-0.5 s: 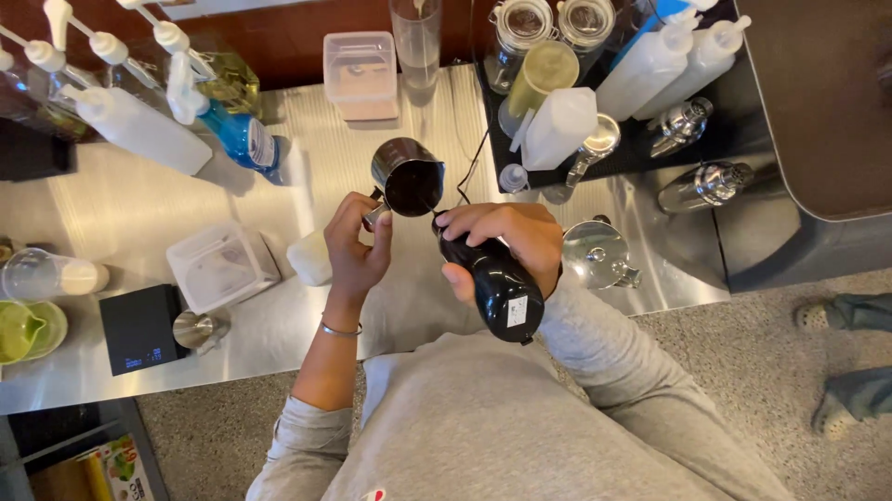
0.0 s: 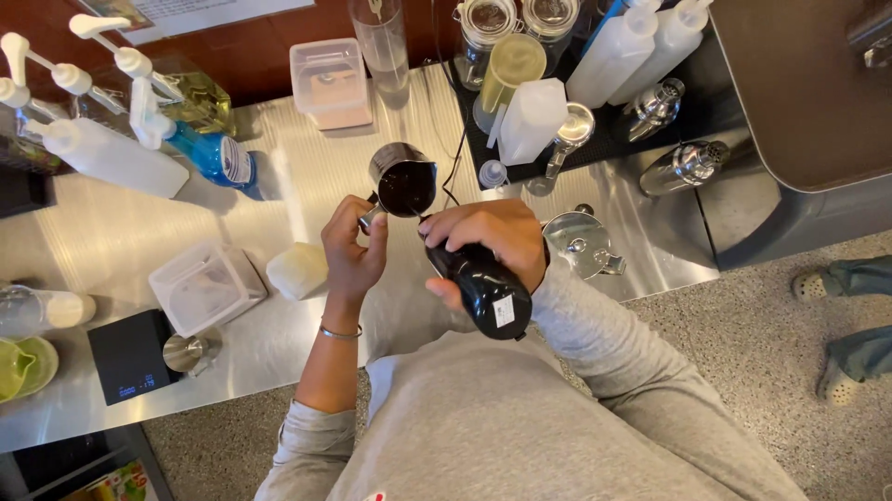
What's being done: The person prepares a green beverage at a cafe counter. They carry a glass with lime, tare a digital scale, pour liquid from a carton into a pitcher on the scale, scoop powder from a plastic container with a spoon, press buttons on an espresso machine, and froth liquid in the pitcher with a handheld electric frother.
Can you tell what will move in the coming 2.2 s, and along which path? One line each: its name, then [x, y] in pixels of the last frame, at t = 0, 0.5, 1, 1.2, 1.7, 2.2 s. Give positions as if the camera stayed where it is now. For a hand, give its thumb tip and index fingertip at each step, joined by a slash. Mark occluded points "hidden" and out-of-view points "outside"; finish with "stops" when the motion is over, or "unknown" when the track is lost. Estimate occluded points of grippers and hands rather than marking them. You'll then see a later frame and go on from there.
small dark metal pitcher: [401, 181] [421, 183] [419, 174] stops
black handheld electric frother: [482, 283] [502, 271] [503, 284] [507, 282] [512, 275] [532, 227]
left hand: [381, 210]/[369, 224] [403, 213]/[390, 224] [403, 208]/[389, 219] [403, 205]/[392, 216] stops
right hand: [424, 281]/[455, 242] [447, 270]/[477, 237] [451, 282]/[483, 248] [453, 277]/[487, 245] [460, 272]/[491, 238] [489, 215]/[517, 181]

